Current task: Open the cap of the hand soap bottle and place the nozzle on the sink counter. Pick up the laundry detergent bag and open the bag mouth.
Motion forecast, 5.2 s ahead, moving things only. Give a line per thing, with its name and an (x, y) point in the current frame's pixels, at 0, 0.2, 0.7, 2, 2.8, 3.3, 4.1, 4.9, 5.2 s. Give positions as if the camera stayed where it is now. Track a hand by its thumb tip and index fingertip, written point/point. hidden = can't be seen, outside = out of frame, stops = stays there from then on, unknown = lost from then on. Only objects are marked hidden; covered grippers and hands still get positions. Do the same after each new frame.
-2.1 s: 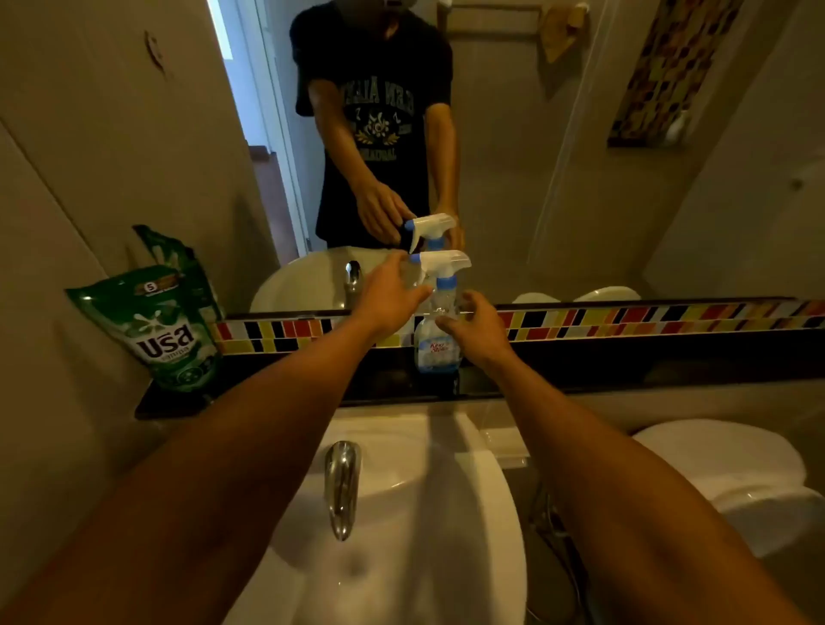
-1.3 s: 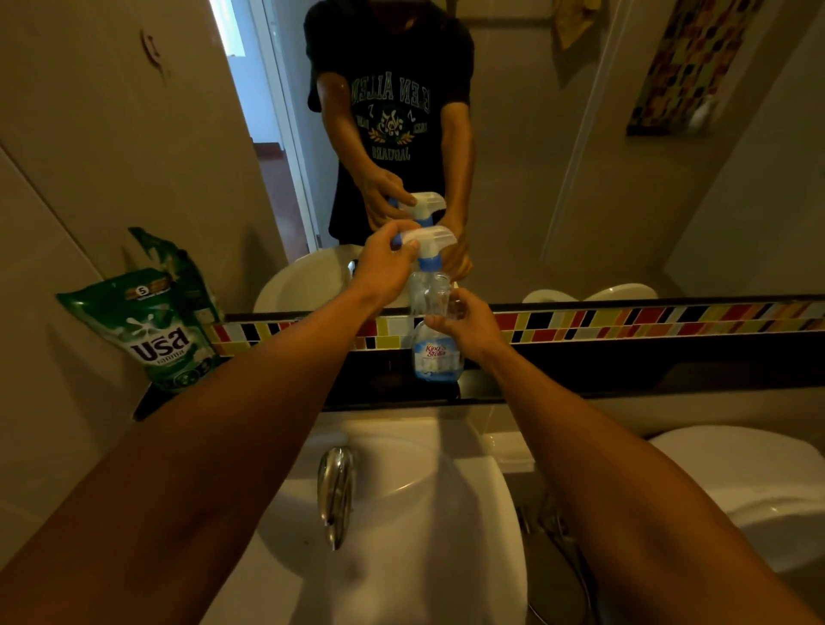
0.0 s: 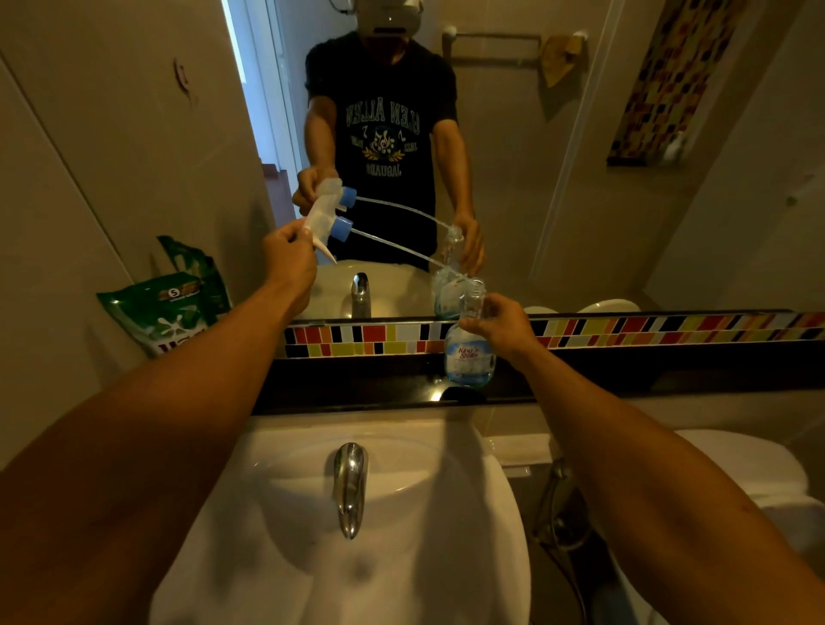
clear bottle with blue label: (469, 343) (463, 340) (459, 340) (395, 349) stops
white and blue spray nozzle with tube: (327, 224) (320, 237) (320, 241) (330, 372) (330, 375) hidden hidden hidden hidden
green laundry detergent bag: (161, 316) (161, 316) (161, 316) (161, 316) (161, 316) (161, 316) (168, 330) (216, 336) (284, 338)
left hand: (307, 234)/(317, 226) (302, 251)/(311, 244) (302, 253)/(312, 247) (320, 384)/(320, 380) (316, 387)/(307, 390) (209, 389)/(194, 375) (139, 347)/(139, 338) (187, 332)/(191, 335) (247, 326)/(257, 325)
right hand: (463, 323)/(470, 308) (459, 320)/(465, 306) (454, 321)/(462, 306) (391, 336)/(398, 315) (407, 353)/(414, 345) (300, 364)/(303, 340) (214, 329)/(211, 319) (271, 331)/(263, 334) (330, 334)/(322, 327)

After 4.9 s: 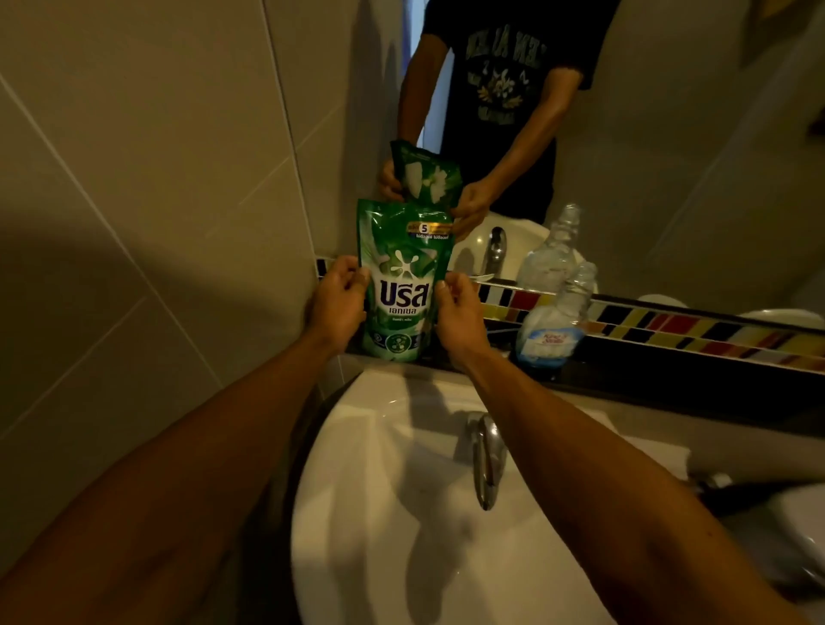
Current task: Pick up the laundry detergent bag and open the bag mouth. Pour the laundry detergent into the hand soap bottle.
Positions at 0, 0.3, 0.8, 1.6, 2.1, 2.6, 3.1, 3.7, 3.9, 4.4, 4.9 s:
green laundry detergent bag: (402, 280) (478, 295) (551, 304) (543, 299) (539, 293) (536, 287) (535, 285) (534, 280) (533, 279) (532, 277) (532, 270)
left hand: (364, 269)/(371, 273) (434, 275)/(446, 276) (510, 276)/(513, 273) (514, 256)/(524, 216) (516, 245)/(528, 208) (517, 241)/(531, 204) (519, 238)/(535, 202) (524, 231)/(543, 196) (527, 228)/(543, 193) (528, 222)/(546, 188) (529, 217)/(547, 181)
right hand: (441, 282)/(433, 284) (518, 300)/(505, 289) (547, 351)/(591, 294) (535, 343)/(576, 297) (534, 334)/(570, 295) (529, 331)/(560, 294) (526, 329)/(556, 294) (519, 321)/(552, 289) (518, 320)/(550, 288) (518, 316)/(552, 282) (515, 312)/(549, 277)

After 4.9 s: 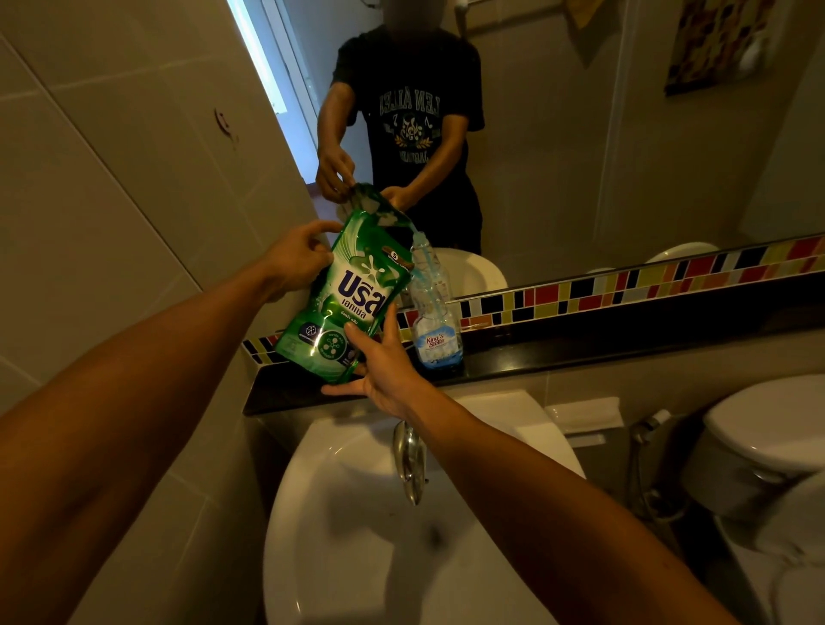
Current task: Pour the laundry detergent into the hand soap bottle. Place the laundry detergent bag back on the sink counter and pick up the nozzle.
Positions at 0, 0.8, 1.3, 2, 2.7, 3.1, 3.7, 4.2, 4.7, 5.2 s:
green laundry detergent bag: (351, 296) (346, 292) (345, 289) (345, 288) (345, 287) (349, 288) (375, 322) (382, 334) (312, 337) (246, 345)
left hand: (330, 261)/(342, 231) (327, 254)/(339, 225) (327, 251)/(339, 221) (328, 249)/(344, 222) (330, 245)/(343, 216) (332, 250)/(345, 221) (339, 299)/(340, 277) (350, 330)/(353, 326) (281, 336)/(284, 331) (220, 351)/(221, 347)
right hand: (341, 332)/(373, 296) (336, 327)/(368, 291) (335, 324)/(371, 287) (334, 323)/(370, 288) (334, 321)/(371, 286) (338, 324)/(370, 289) (372, 358)/(408, 315) (422, 339)/(416, 330) (358, 341)/(354, 341) (296, 346)/(291, 345)

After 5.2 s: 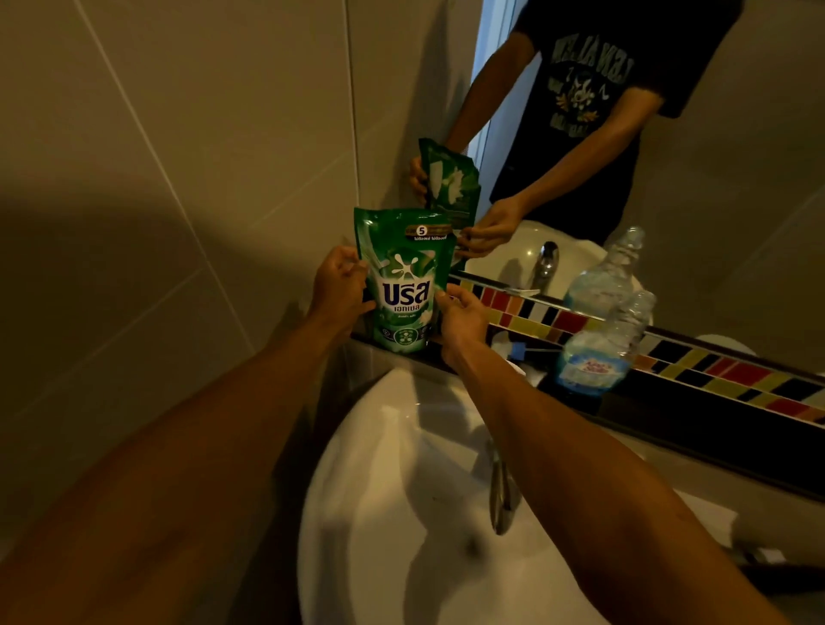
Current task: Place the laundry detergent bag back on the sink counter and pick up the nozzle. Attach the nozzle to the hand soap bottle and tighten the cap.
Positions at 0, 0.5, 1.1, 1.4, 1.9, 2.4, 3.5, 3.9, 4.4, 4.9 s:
clear bottle with blue label: (602, 352) (602, 352) (602, 352) (602, 352) (602, 352) (602, 349) (655, 414) (668, 425) (657, 425) (629, 402)
white and blue spray nozzle with tube: (511, 349) (511, 349) (511, 349) (511, 349) (511, 349) (514, 351) (482, 254) (491, 251) (589, 221) (681, 279)
green laundry detergent bag: (405, 278) (384, 260) (387, 277) (405, 270) stops
left hand: (363, 265)/(368, 263) (351, 260)/(349, 254) (383, 308)/(365, 294) (465, 352)/(452, 329) (512, 354)/(498, 336) (516, 357)/(498, 345) (481, 261)/(470, 242) (490, 260)/(480, 233) (572, 245)/(583, 180) (654, 298)/(690, 235)
right hand: (436, 296)/(433, 292) (418, 282)/(419, 276) (458, 320)/(474, 301) (528, 355)/(543, 343) (609, 348)/(657, 317) (613, 335)/(620, 308) (656, 375)/(665, 354) (665, 388)/(674, 368) (649, 391)/(657, 358) (630, 363)/(638, 331)

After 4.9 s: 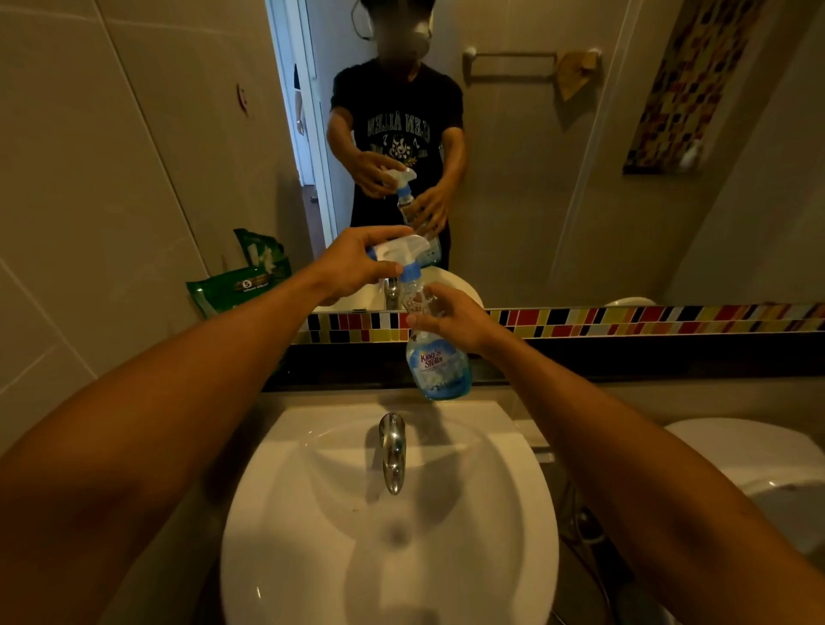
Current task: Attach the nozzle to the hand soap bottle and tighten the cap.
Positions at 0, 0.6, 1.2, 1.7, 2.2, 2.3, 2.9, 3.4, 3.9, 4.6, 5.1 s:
clear bottle with blue label: (434, 348) (421, 349) (429, 348) (425, 345) (422, 343) (421, 343) (421, 339) (418, 337) stops
white and blue spray nozzle with tube: (404, 254) (404, 248) (410, 249) (409, 244) (407, 241) (406, 240) (405, 236) (402, 236) (399, 232) stops
left hand: (401, 270)/(408, 231) (414, 267)/(408, 224) (415, 270)/(417, 227) (411, 260)/(412, 220) (411, 259)/(414, 218) (415, 254)/(412, 216) (414, 252)/(411, 210) (413, 251)/(405, 211) (411, 247)/(401, 211) (399, 251)/(398, 210) (406, 248)/(396, 212)
right hand: (410, 316)/(414, 297) (400, 307)/(403, 291) (407, 309)/(411, 291) (406, 303)/(408, 287) (403, 302)/(405, 283) (402, 301)/(404, 281) (401, 294)/(406, 278) (399, 294)/(404, 277) (394, 290)/(397, 273) stops

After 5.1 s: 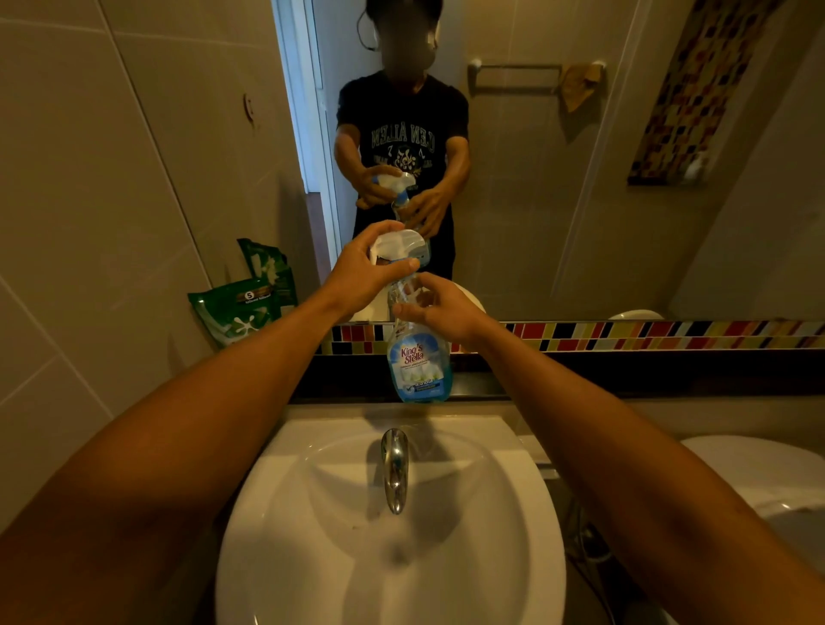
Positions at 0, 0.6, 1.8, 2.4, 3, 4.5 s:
clear bottle with blue label: (418, 349) (414, 348) (413, 351) (413, 349) (416, 363) (490, 345)
white and blue spray nozzle with tube: (401, 249) (397, 249) (397, 253) (397, 252) (406, 259) (493, 285)
left hand: (412, 262)/(402, 226) (408, 264)/(397, 225) (406, 268)/(397, 233) (407, 271)/(399, 232) (414, 276)/(411, 239) (474, 349)/(475, 338)
right hand: (397, 305)/(401, 287) (391, 304)/(395, 285) (391, 309)/(395, 292) (393, 306)/(396, 289) (402, 319)/(401, 302) (486, 324)/(488, 303)

